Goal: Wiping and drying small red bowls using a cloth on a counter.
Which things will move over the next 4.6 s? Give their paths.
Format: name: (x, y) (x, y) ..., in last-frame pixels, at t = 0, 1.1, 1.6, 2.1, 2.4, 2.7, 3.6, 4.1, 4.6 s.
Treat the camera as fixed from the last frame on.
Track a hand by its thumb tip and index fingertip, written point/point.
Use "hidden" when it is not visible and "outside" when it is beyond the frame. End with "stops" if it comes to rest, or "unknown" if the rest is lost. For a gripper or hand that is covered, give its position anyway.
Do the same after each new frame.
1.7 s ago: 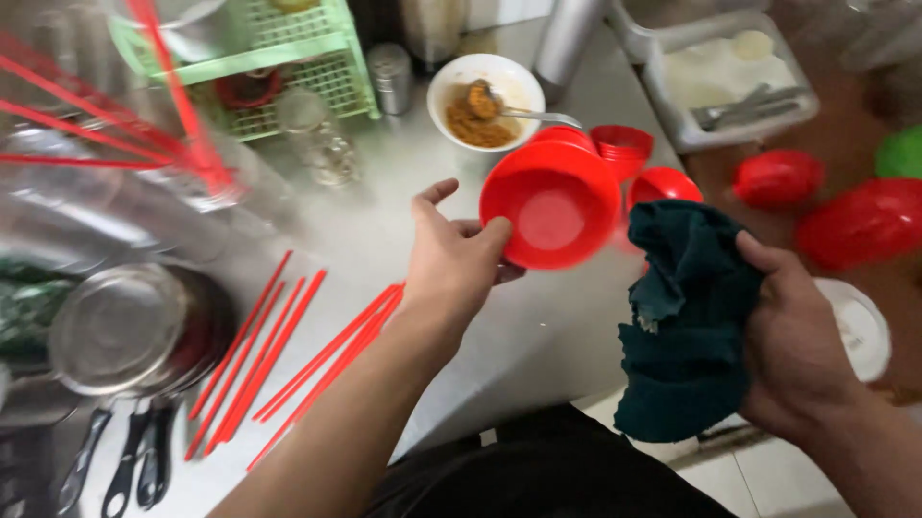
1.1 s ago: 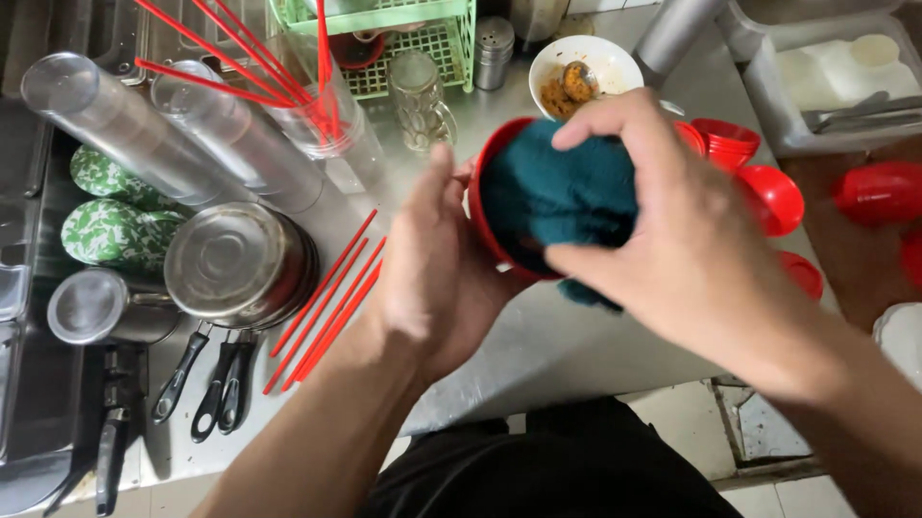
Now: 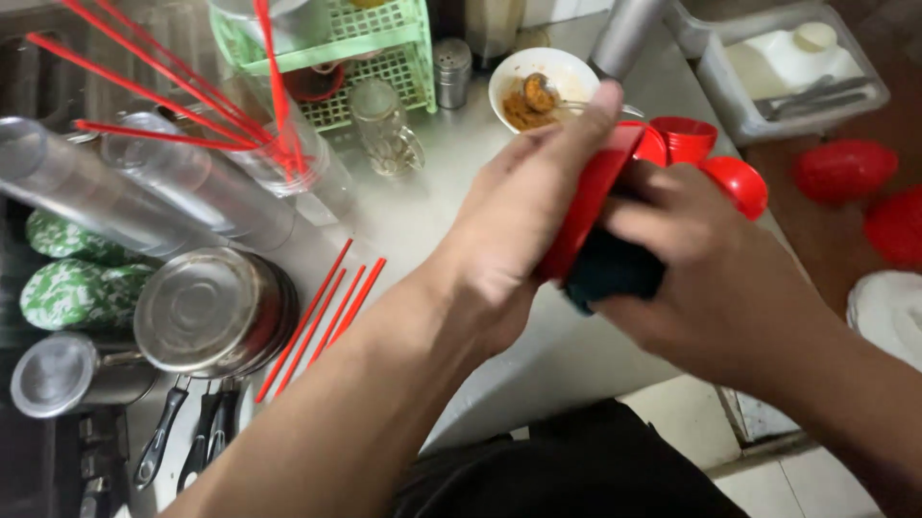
dark teal cloth: (612, 266) (626, 213) (662, 329) (617, 248) (679, 293) (641, 307) (624, 276) (625, 306) (617, 298)
small red bowl: (588, 199) (576, 221) (554, 197) (558, 190) (605, 154) (573, 157) (544, 174) (556, 173) (543, 170)
left hand: (587, 91)/(631, 133) (554, 117)/(620, 133) (577, 119)/(566, 131) (586, 100)/(573, 153) (647, 170)/(597, 89) (553, 81)/(602, 92) (517, 78)/(567, 167) (550, 141)/(599, 126) (548, 101)/(610, 100)
right hand: (589, 287)/(574, 213) (583, 254)/(581, 187) (651, 142)/(570, 178) (547, 284)/(579, 241) (691, 145)/(586, 156) (600, 144)/(561, 148) (544, 193)/(551, 126) (596, 118)/(548, 142) (590, 122)/(538, 126)

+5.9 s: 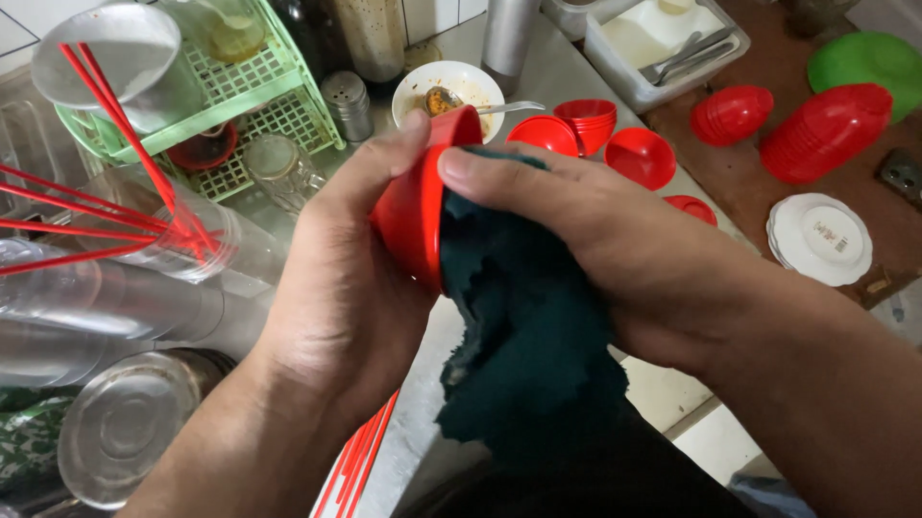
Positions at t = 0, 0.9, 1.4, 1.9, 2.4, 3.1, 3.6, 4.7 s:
dark teal cloth: (530, 324) (502, 238) (607, 351) (581, 296) (555, 244) (607, 289) (582, 319) (655, 326)
small red bowl: (421, 201) (424, 200) (456, 201) (451, 168) (452, 160) (481, 183) (491, 210) (551, 173)
left hand: (399, 126)/(461, 124) (378, 97)/(471, 132) (435, 113)/(487, 127) (452, 109)/(461, 69) (407, 70)/(522, 93) (455, 83)/(517, 130) (470, 114)/(550, 137) (570, 210)/(515, 79)
right hand: (472, 163)/(433, 189) (483, 244)/(438, 165) (486, 214)/(458, 186) (496, 132)/(441, 154) (512, 115)/(488, 93) (519, 161)/(489, 176) (474, 296)/(465, 222) (600, 158)/(545, 167)

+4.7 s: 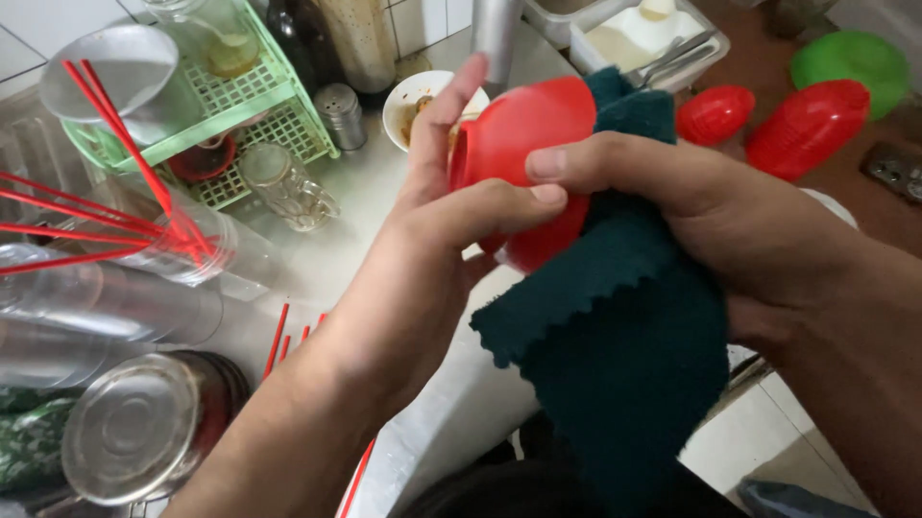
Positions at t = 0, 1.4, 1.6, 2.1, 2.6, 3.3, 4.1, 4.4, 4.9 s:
dark teal cloth: (627, 309) (678, 47) outside (662, 64) (696, 157) (570, 164) (539, 203) (527, 183) (407, 165)
small red bowl: (521, 165) (574, 97) (605, 114) (640, 165) (606, 146) (450, 210) (413, 204) (396, 170) (337, 138)
left hand: (535, 197)/(488, 79) (508, 39)/(581, 28) (546, 41)/(595, 50) (464, 8)/(656, 40) (492, 30)/(613, 65) (379, 140)/(463, 121) (351, 142)/(429, 144) (333, 115)/(415, 120) (208, 99)/(392, 68)
right hand: (563, 148)/(519, 162) (657, 68)/outside outside (624, 111)/(630, 35) (658, 46)/(639, 27) (515, 178)/(544, 138) (492, 193)/(505, 152) (478, 158)/(488, 117) (401, 214)/(380, 163)

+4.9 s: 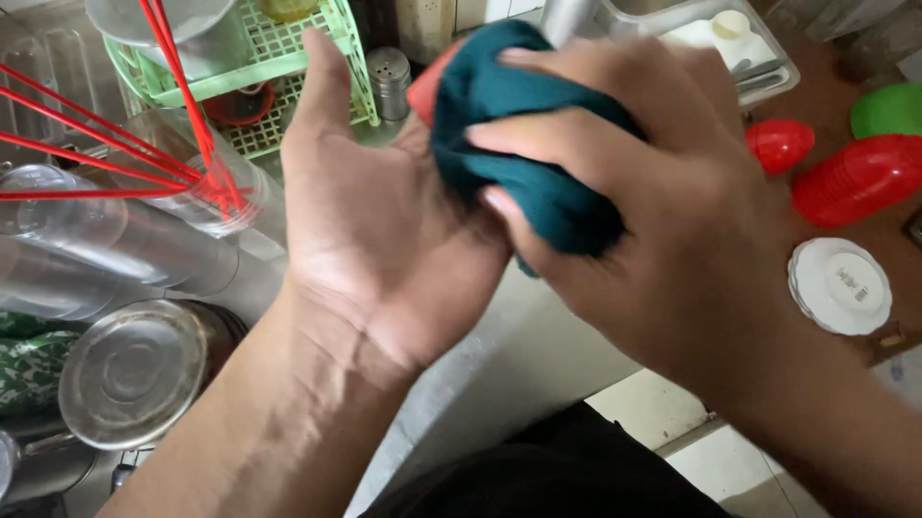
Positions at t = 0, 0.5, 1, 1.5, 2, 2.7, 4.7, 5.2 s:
dark teal cloth: (526, 144) (529, 148) (590, 152) (664, 195) (573, 149) (582, 302) (791, 218) (793, 236)
small red bowl: (439, 101) (500, 171) (552, 231) (554, 166) (570, 152) (591, 133) (907, 152) outside
left hand: (311, 32)/(522, 33) (335, 28)/(552, 37) (421, 32)/(579, 155) outside/(588, 73) (501, 7)/(616, 85) (456, 90)/(562, 97) (718, 150)/(788, 153) (713, 183)/(776, 177)
right hand: (503, 195)/(499, 136) (515, 190)/(508, 121) (541, 148)/(541, 123) (639, 36)/(588, 64) (514, 134)/(546, 76) (690, 0)/(555, 61) (841, 199)/(835, 173) (692, 234)/(690, 205)

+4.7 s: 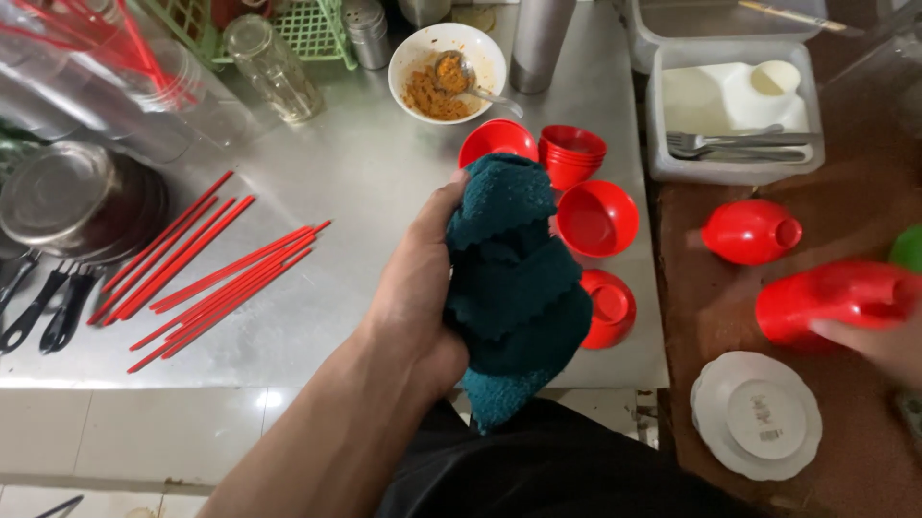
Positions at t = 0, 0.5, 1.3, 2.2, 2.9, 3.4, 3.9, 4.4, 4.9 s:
dark teal cloth: (511, 288) (537, 314) (507, 295) (399, 315) (101, 164) (83, 189) (81, 128) (101, 155) (115, 168)
small red bowl: (605, 308) (605, 308) (620, 242) (367, 203) outside outside outside (41, 118) (45, 141)
left hand: (465, 175)/(530, 208) (483, 216)/(545, 237) (449, 206)/(486, 190) (326, 169)/(380, 166) outside/(149, 72) outside/(76, 14) outside/(142, 53) (27, 9)/(172, 79) (42, 40)/(175, 102)
right hand: (795, 321)/(823, 290) (604, 286)/(634, 256) (616, 224)/(594, 222) (361, 187)/(368, 161) (90, 167)/(30, 69) (28, 91)/(60, 67) (76, 154)/(42, 63) (95, 167)/(65, 97) (92, 178)/(90, 130)

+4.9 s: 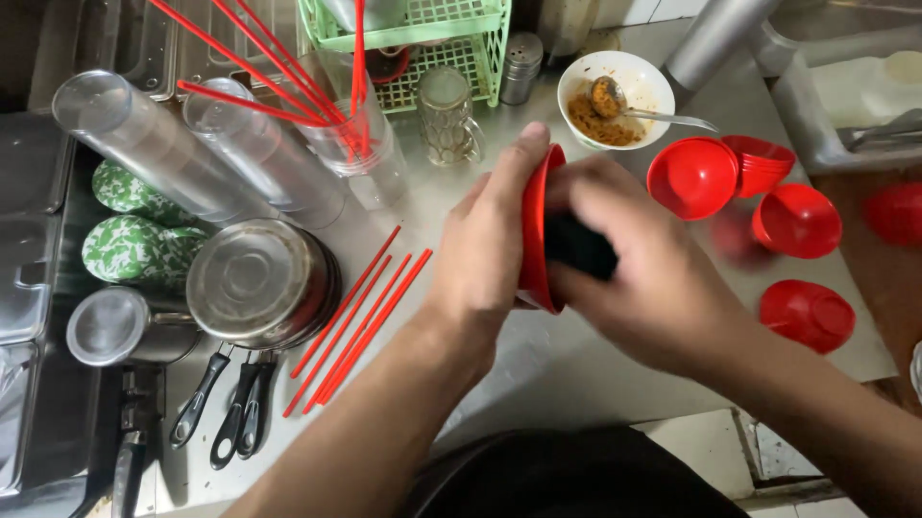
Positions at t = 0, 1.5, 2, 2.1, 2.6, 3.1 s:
dark teal cloth: (579, 245) (886, 310) (801, 288) (827, 328) outside (754, 311)
small red bowl: (539, 227) (721, 242) (711, 218) (709, 218) (742, 198) (691, 173)
left hand: (526, 131)/(562, 173) (723, 157)/(724, 168) (729, 134)/(681, 169) (722, 132)/(692, 153) (695, 141)/(708, 139) (617, 139)/(713, 141)
right hand: (542, 258)/(540, 211) (775, 283)/(723, 238) (741, 238)/(702, 192) (741, 189)/(684, 174) (768, 170)/(698, 155) (714, 154)/(681, 120)

